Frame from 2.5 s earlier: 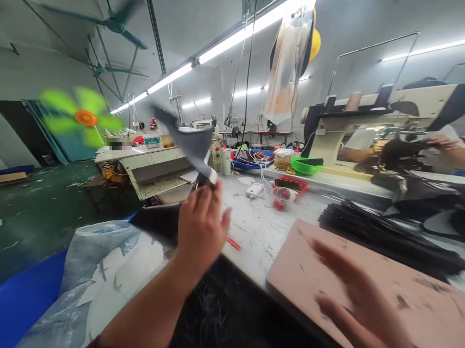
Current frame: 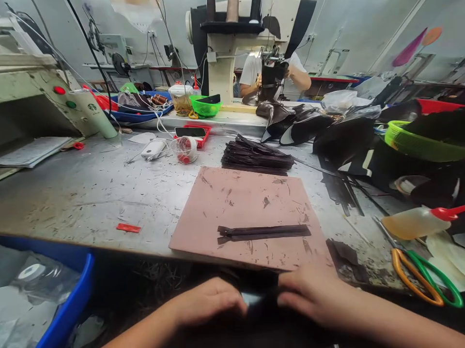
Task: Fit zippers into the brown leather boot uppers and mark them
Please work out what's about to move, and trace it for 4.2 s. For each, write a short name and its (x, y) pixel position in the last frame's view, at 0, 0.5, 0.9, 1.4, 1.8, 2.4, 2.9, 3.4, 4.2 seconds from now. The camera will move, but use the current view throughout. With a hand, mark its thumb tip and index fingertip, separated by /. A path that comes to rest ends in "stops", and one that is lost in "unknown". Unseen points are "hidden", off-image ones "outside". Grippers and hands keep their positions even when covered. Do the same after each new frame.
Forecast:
brown leather boot upper: (258, 311) (251, 256) (244, 257) (243, 255) (243, 256) (258, 256) (268, 255) (274, 249) (275, 252)
dark brown zipper: (264, 232) (264, 232) (251, 238) (250, 238) (251, 238) (257, 239) (261, 238) (265, 237) (255, 236)
left hand: (240, 300)/(254, 314) (235, 254)/(242, 250) (224, 253)/(231, 254) (223, 253)/(230, 252) (219, 254)/(227, 251) (251, 277)/(244, 237) (258, 287)/(255, 245) (276, 281)/(270, 243) (284, 272)/(284, 238)
right hand: (277, 291)/(279, 299) (258, 238)/(266, 247) (254, 240)/(261, 247) (253, 239)/(262, 246) (252, 237)/(261, 244) (257, 235)/(267, 237) (268, 227)/(276, 234) (286, 223)/(289, 216) (295, 223)/(291, 217)

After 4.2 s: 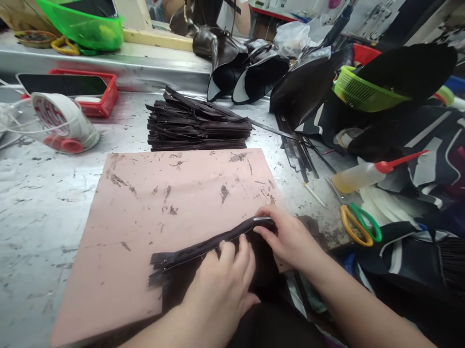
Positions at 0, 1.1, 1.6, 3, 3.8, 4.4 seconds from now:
brown leather boot upper: (243, 276) (221, 290) (216, 285) (224, 285) (244, 286) (261, 300)
dark brown zipper: (217, 243) (212, 245) (210, 244) (219, 245) (212, 251) (215, 257)
scissors with yellow and green handles: (352, 213) (350, 208) (332, 302) (360, 264) (342, 211) (342, 211)
left hand: (257, 294)/(251, 247) (259, 238)/(262, 220) (253, 246)/(260, 225) (263, 258)/(278, 239) (270, 240)/(268, 237) (269, 240)/(274, 244)
right hand: (262, 224)/(257, 217) (360, 221)/(352, 203) (315, 293)/(294, 259) (353, 254)/(329, 251) (339, 217)/(326, 212) (286, 238)/(279, 243)

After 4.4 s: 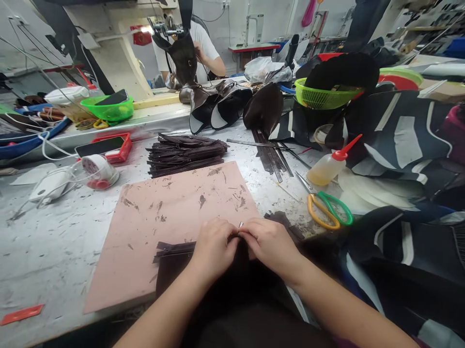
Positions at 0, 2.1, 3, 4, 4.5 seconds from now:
brown leather boot upper: (222, 280) (186, 240) (189, 232) (188, 228) (195, 241)
dark brown zipper: (187, 249) hidden (175, 256) hidden hidden
right hand: (243, 230)/(239, 236) (225, 253)/(223, 250) (165, 287)/(169, 291) (169, 237)/(181, 247) (162, 255)/(174, 263)

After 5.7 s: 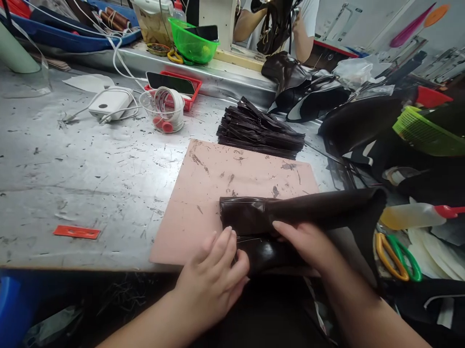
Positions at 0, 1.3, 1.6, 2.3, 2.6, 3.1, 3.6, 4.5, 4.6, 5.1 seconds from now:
brown leather boot upper: (294, 224) (284, 223) (280, 220) (277, 217) (275, 214) (274, 213) (274, 208) (278, 208) (285, 208) (291, 209)
dark brown zipper: (251, 239) (257, 230) (268, 231) (254, 230) (257, 230) (260, 232) (262, 231) (255, 232) (252, 234) (267, 235)
thin white marking pen: (358, 218) (358, 218) (358, 218) (358, 218) (358, 218) (358, 218) (355, 215) (349, 210) (364, 208) (310, 231)
left hand: (245, 272)/(242, 255) (265, 258)/(272, 241) (266, 255)/(269, 238) (285, 273)/(292, 234) (294, 272)/(295, 236) (301, 271)/(297, 235) (310, 277)/(301, 234) (304, 270)/(306, 236) (298, 269)/(304, 240) (262, 272)/(262, 249)

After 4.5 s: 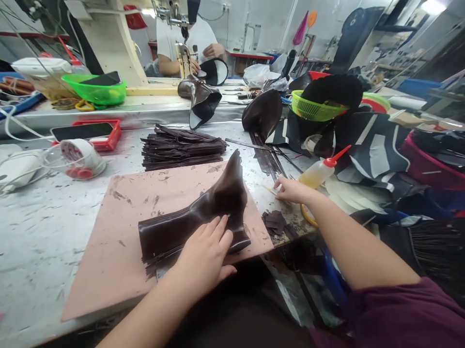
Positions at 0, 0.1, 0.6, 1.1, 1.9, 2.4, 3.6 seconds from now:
dark brown zipper: (178, 252) (167, 258) (191, 250) (188, 254) (188, 254) (190, 252) (191, 251)
thin white marking pen: (275, 193) (279, 189) (204, 236) (205, 244) stops
left hand: (232, 268)/(228, 236) (220, 271)/(219, 242) (188, 289)/(187, 266) (183, 283)/(186, 268) stops
right hand: (278, 196)/(276, 189) (282, 193)/(280, 189) (194, 238)/(195, 242) (188, 246)/(190, 253) (189, 245)/(192, 256) (194, 239)/(198, 250) (195, 240)/(199, 251)

